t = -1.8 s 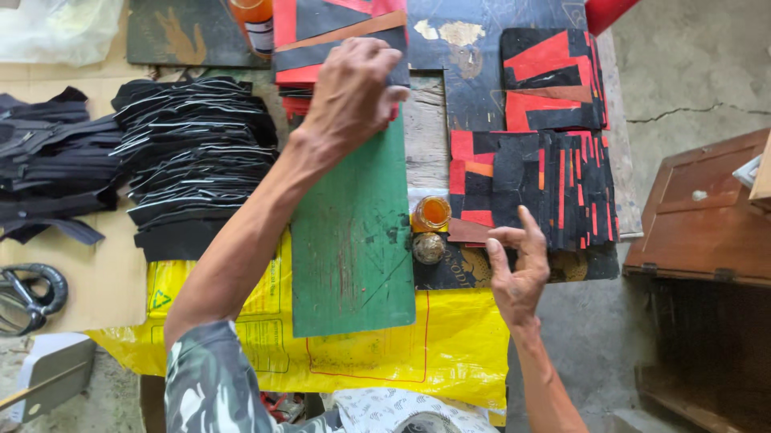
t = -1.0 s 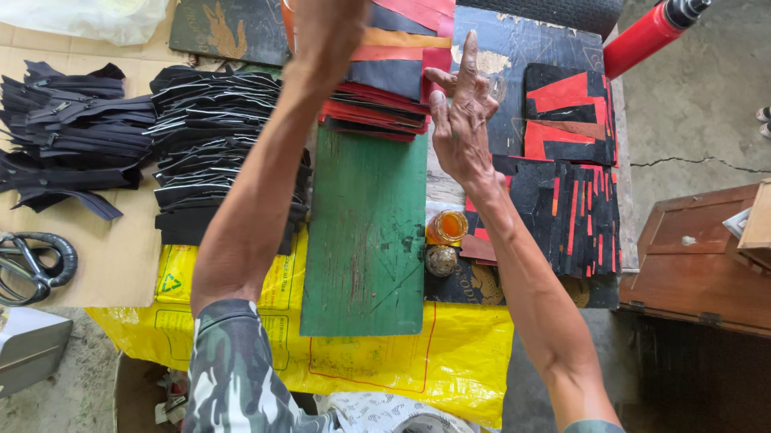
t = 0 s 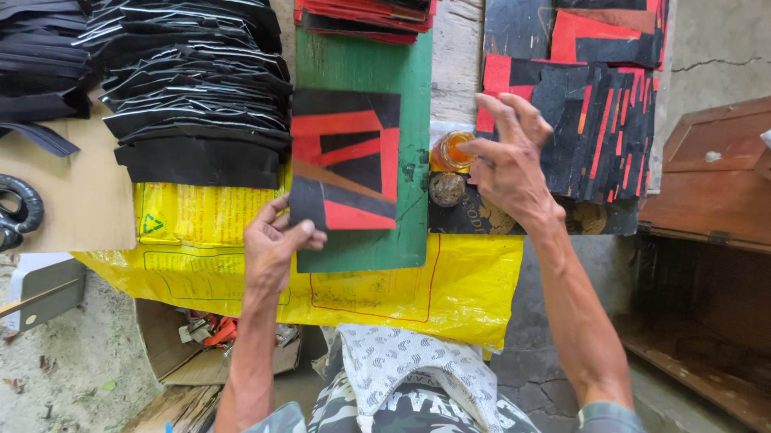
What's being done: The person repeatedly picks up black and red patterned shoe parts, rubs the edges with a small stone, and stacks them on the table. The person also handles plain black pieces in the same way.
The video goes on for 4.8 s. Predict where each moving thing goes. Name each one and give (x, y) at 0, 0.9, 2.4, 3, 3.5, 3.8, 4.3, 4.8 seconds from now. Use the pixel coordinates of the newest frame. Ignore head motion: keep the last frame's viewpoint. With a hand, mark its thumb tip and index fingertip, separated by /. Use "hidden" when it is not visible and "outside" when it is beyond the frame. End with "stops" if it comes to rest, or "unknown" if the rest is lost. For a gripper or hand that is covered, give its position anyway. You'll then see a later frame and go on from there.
black and red patchwork panel with brown stripe: (346, 159) (369, 152) (356, 164) (360, 173) (371, 185) (393, 208) (406, 219) (405, 218)
left hand: (309, 224)/(300, 196) (349, 175)/(350, 155) (346, 187)/(346, 155) (340, 194)/(342, 164) (353, 205)/(357, 164) (371, 220)/(380, 177) (381, 227)/(392, 183) (379, 224)/(390, 179)
right hand: (479, 169)/(462, 157) (480, 178)/(463, 165) (514, 175)/(547, 143) (520, 241)/(539, 198) (488, 197)/(532, 143) (479, 191)/(502, 146) (484, 178)/(498, 139) (482, 180)/(492, 143)

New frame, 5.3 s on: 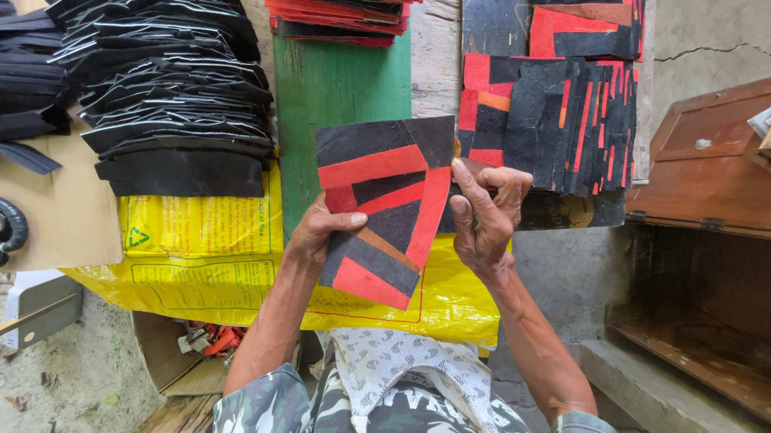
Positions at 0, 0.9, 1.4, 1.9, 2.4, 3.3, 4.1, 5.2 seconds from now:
black and red patchwork panel with brown stripe: (384, 207) (392, 219) (378, 198) (370, 186) (365, 175) (373, 165) (361, 144) (339, 125)
left hand: (361, 220)/(368, 172) (366, 227)/(377, 183) (360, 212)/(366, 169) (353, 207)/(355, 161) (350, 212)/(353, 160) (360, 201)/(360, 156) (353, 186)/(353, 141) (339, 169)/(335, 131)
right hand: (451, 198)/(459, 164) (478, 180)/(478, 125) (451, 208)/(451, 157) (485, 193)/(460, 183) (461, 172)/(442, 163) (451, 186)/(449, 152) (447, 210)/(443, 174) (476, 231)/(460, 181)

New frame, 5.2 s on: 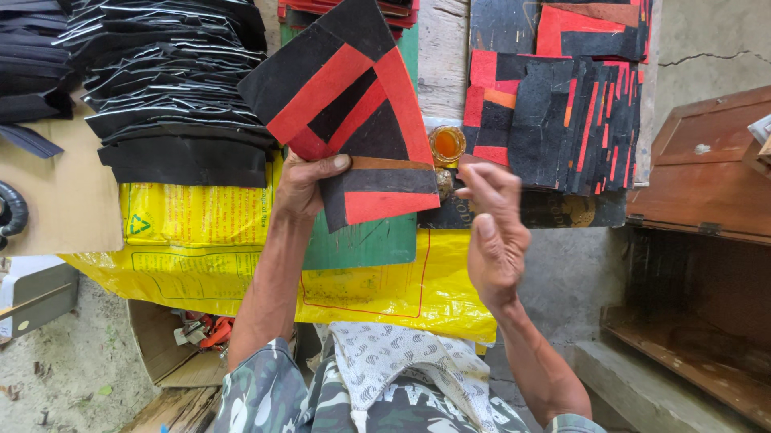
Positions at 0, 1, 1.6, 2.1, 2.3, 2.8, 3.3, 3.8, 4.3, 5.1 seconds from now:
black and red patchwork panel with brown stripe: (346, 117) (349, 115) (379, 141) (409, 187) (419, 193) outside outside outside outside outside
left hand: (345, 162)/(341, 123) (346, 158)/(343, 116) (366, 183)/(371, 127) (383, 207)/(406, 148) (390, 207)/(415, 156) (525, 23)/outside (557, 6)/outside (554, 2)/outside outside (453, 85)/(458, 48)
right hand: (482, 225)/(467, 176) (469, 232)/(446, 180) (468, 221)/(452, 164) (509, 176)/(502, 116) (546, 123)/(554, 62) (670, 185)/(695, 144) (561, 218)/(572, 191) (550, 215)/(562, 188) (483, 189)/(478, 161) (485, 172)/(472, 148)

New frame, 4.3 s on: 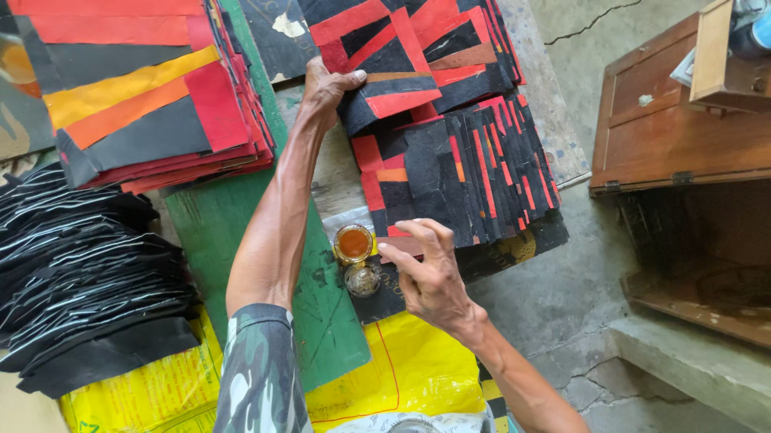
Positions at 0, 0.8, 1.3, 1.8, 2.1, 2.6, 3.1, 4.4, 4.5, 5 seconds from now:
plain black curved shoe piece: (114, 358) (114, 358) (108, 349) (112, 355) (141, 364) (276, 270) (287, 238) (280, 250) (280, 250) (250, 287)
left hand: (365, 73)/(363, 53) (330, 190)/(316, 163) (176, 334)/(166, 318) (183, 331)/(177, 304) (123, 375)/(132, 356) (244, 345)/(254, 313) (295, 270)/(272, 243) (290, 283)/(270, 256) (291, 282)/(271, 256) (250, 300)/(241, 272)
right hand: (405, 265)/(385, 247) (403, 247)/(379, 232) (384, 243)/(368, 241) (389, 248)/(371, 240) (388, 248)/(369, 240) (387, 248)/(365, 242) (390, 238)/(368, 243) (527, 59)/(546, 4) (530, 53)/outside (452, 213)/(452, 177)

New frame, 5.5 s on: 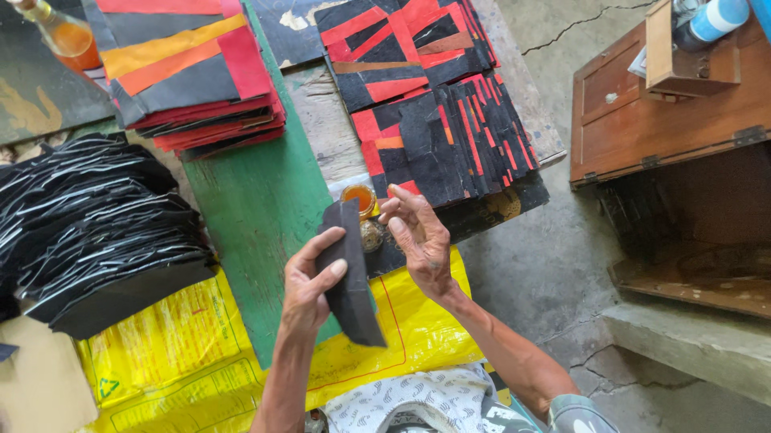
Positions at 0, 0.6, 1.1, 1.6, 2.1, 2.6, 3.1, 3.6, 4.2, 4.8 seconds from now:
plain black curved shoe piece: (349, 274) (369, 269) (365, 261) (361, 253) (369, 259) (348, 229) (328, 220) (321, 205) (317, 196) (315, 193)
left hand: (344, 267)/(339, 231) (371, 262)/(363, 216) (364, 251)/(353, 205) (360, 242)/(348, 196) (368, 249)/(360, 200) (351, 223)/(327, 176) (328, 232)/(319, 205) (339, 239)/(322, 194) (339, 236)/(321, 187) (340, 235)/(317, 181)
right hand: (393, 222)/(392, 189) (387, 216)/(385, 186) (381, 235)/(378, 205) (389, 239)/(375, 197) (394, 222)/(382, 177) (388, 263)/(374, 232) (378, 218)/(364, 209) (363, 222)/(357, 199) (364, 245)/(353, 216) (363, 260)/(352, 228)

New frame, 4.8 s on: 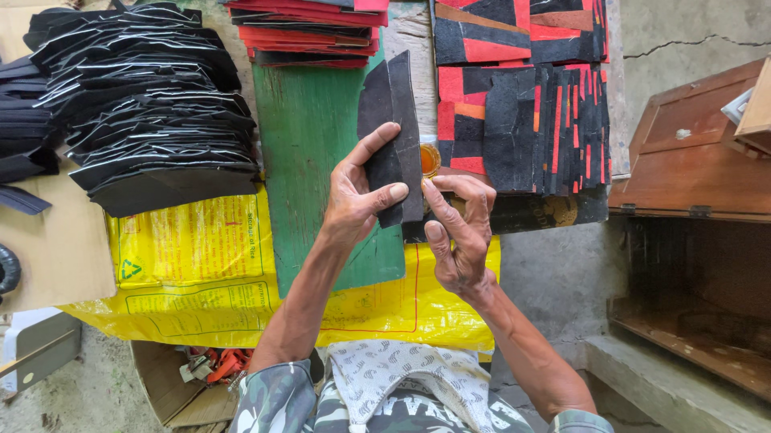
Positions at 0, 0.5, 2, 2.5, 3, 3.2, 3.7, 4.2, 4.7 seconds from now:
plain black curved shoe piece: (390, 140) (386, 137) (546, 7) (547, 20) (556, 14) (555, 14) (558, 11) (559, 5) (550, 9)
left hand: (405, 191)/(393, 128) (403, 188)/(390, 126) (552, 23)/outside (546, 31)/outside (544, 65)/(549, 42) (542, 79)/(540, 53) (551, 68)/(551, 43) (557, 45)/(548, 36) (585, 17)/outside
right hand: (427, 225)/(423, 189) (439, 238)/(424, 193) (648, 160)/(696, 137) (616, 146)/(651, 122) (606, 90)/(638, 58) (593, 83)/(621, 53) (604, 78)/(624, 44) (598, 85)/(629, 53) (618, 94)/(657, 54)

